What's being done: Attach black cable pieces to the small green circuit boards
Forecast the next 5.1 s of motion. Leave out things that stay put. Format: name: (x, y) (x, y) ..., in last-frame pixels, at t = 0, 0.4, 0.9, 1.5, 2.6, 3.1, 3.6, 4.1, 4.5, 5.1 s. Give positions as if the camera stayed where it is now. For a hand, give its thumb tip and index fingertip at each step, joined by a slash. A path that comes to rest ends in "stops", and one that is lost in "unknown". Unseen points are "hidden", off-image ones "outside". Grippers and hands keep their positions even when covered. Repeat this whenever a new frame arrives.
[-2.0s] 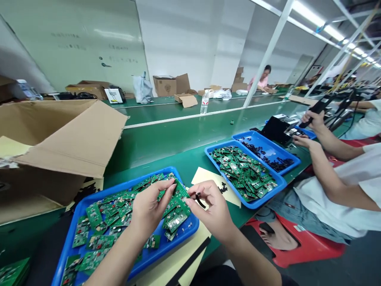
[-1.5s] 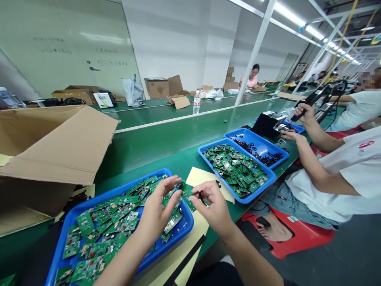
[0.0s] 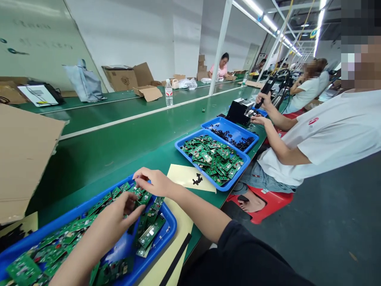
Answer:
small green circuit board: hidden hidden hidden (125, 208) (111, 214) (117, 209) (109, 223) (128, 231) (120, 247) (120, 241)
short black strip: hidden hidden (132, 189) hidden (148, 187) (136, 207) (128, 207) (132, 201) (131, 199) (135, 204)
left hand: (143, 205)/(135, 207) (124, 187)/(124, 192) (131, 192)/(132, 190) (134, 195)/(131, 200) (106, 187)/(128, 188) (101, 190)/(110, 198) (108, 217)/(110, 213) (132, 236)/(126, 234) (130, 225)/(134, 227) (124, 222)/(131, 219)
right hand: (134, 182)/(129, 181) (134, 188)/(125, 186) (136, 190)/(129, 190) (143, 190)/(131, 194) (144, 180)/(146, 182) (126, 221)/(129, 207) (120, 222)/(131, 206) (127, 214)/(134, 198) (129, 207)/(136, 200) (133, 207)/(131, 206)

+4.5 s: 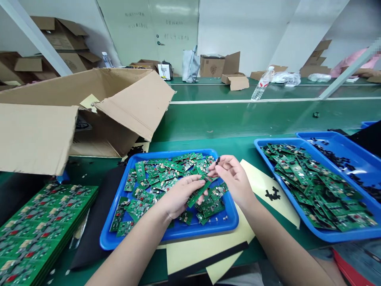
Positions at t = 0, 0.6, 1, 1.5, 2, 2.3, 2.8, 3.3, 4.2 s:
small green circuit board: (198, 193) (198, 188) (197, 188) (196, 189) (196, 189) (197, 188) (197, 188) (203, 188) (202, 178)
short black strip: (217, 161) (214, 167) (219, 174) (206, 176) (204, 176) (205, 175) (208, 175) stops
left hand: (211, 182)/(210, 186) (205, 176)/(209, 178) (204, 176)/(208, 175) (203, 177)/(207, 179) (203, 178)/(205, 183) (203, 175)/(204, 187) (206, 176)/(206, 189) (208, 179)/(206, 197) (205, 180)/(210, 167)
right hand: (216, 167)/(218, 164) (212, 169)/(209, 167) (213, 170)/(205, 165) (210, 178)/(205, 157) (207, 181)/(200, 160) (207, 181)/(199, 161) (212, 175)/(206, 156) (211, 178)/(200, 167) (207, 176)/(205, 176)

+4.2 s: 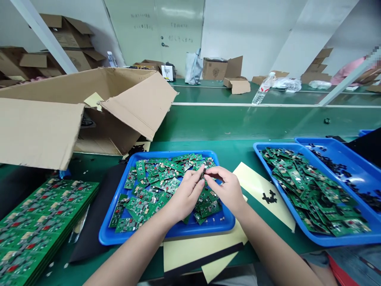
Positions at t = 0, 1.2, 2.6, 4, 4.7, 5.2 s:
short black strip: (208, 174) (217, 175) (218, 189) hidden hidden hidden
right hand: (207, 177)/(204, 176) (211, 178)/(207, 179) (211, 184)/(214, 188) (209, 176)/(211, 185) (209, 179)/(207, 176) (208, 182)/(205, 164)

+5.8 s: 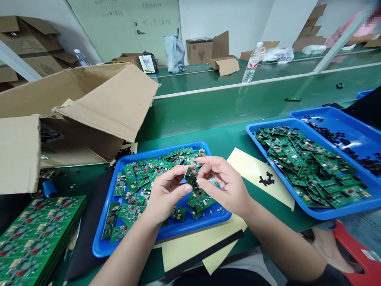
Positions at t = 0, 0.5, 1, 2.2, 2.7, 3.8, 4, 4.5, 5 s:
small green circuit board: (192, 181) (195, 184) (198, 186) (196, 181) (199, 186) (198, 181) (198, 181) (194, 178) (195, 178)
left hand: (193, 187)/(192, 170) (194, 186)/(198, 173) (196, 187)/(202, 176) (198, 188)/(193, 173) (199, 192)/(199, 175) (198, 190)/(202, 172) (199, 190)/(202, 173) (195, 183)/(195, 167) (190, 181)/(193, 172)
right hand: (199, 183)/(196, 164) (203, 185)/(194, 170) (205, 180)/(197, 167) (200, 185)/(194, 163) (204, 177)/(199, 162) (204, 175)/(204, 179) (205, 175)/(205, 181) (200, 186)/(194, 175) (198, 182)/(199, 185)

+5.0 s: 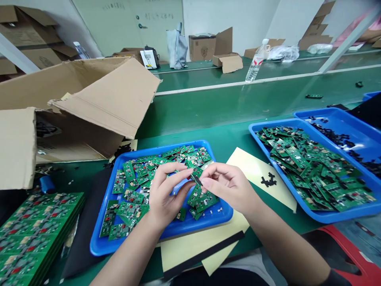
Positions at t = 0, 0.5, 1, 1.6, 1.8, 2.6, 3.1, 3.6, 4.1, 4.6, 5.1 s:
small green circuit board: (197, 178) (196, 182) (197, 183) (198, 180) (197, 179) (197, 192) (201, 194) (241, 142) (320, 152) hidden hidden
left hand: (192, 180)/(195, 172) (190, 181)/(197, 179) (197, 186)/(198, 172) (200, 192)/(200, 173) (200, 189)/(201, 173) (197, 183)/(203, 182) (203, 183)/(210, 183) (197, 176)/(200, 167) (203, 244)/(202, 249) outside/(177, 285) (174, 279)/(173, 285)
right hand: (200, 182)/(201, 186) (199, 189)/(203, 192) (202, 187)/(205, 190) (202, 184)/(205, 188) (202, 182)/(207, 188) (201, 178)/(196, 165) (201, 173)/(196, 176) (246, 134)/(242, 133) (326, 133)/(321, 130) (179, 274)/(175, 279) (174, 271)/(167, 276)

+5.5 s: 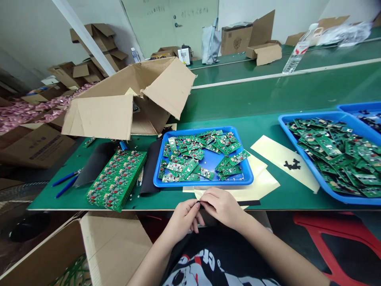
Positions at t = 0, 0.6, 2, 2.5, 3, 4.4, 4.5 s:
small green circuit board: hidden hidden hidden (181, 162) (215, 144) (213, 149) (213, 149)
long black strip: (228, 203) (230, 198) hidden hidden hidden (221, 147) (222, 147)
left hand: (204, 202)/(204, 212) (194, 200)/(193, 209) (193, 164)/(186, 158) (191, 159)/(186, 161) (223, 142)/(219, 145) (216, 147)/(216, 151) (216, 147)/(215, 151)
right hand: (203, 202)/(200, 206) (228, 192)/(226, 194) unknown

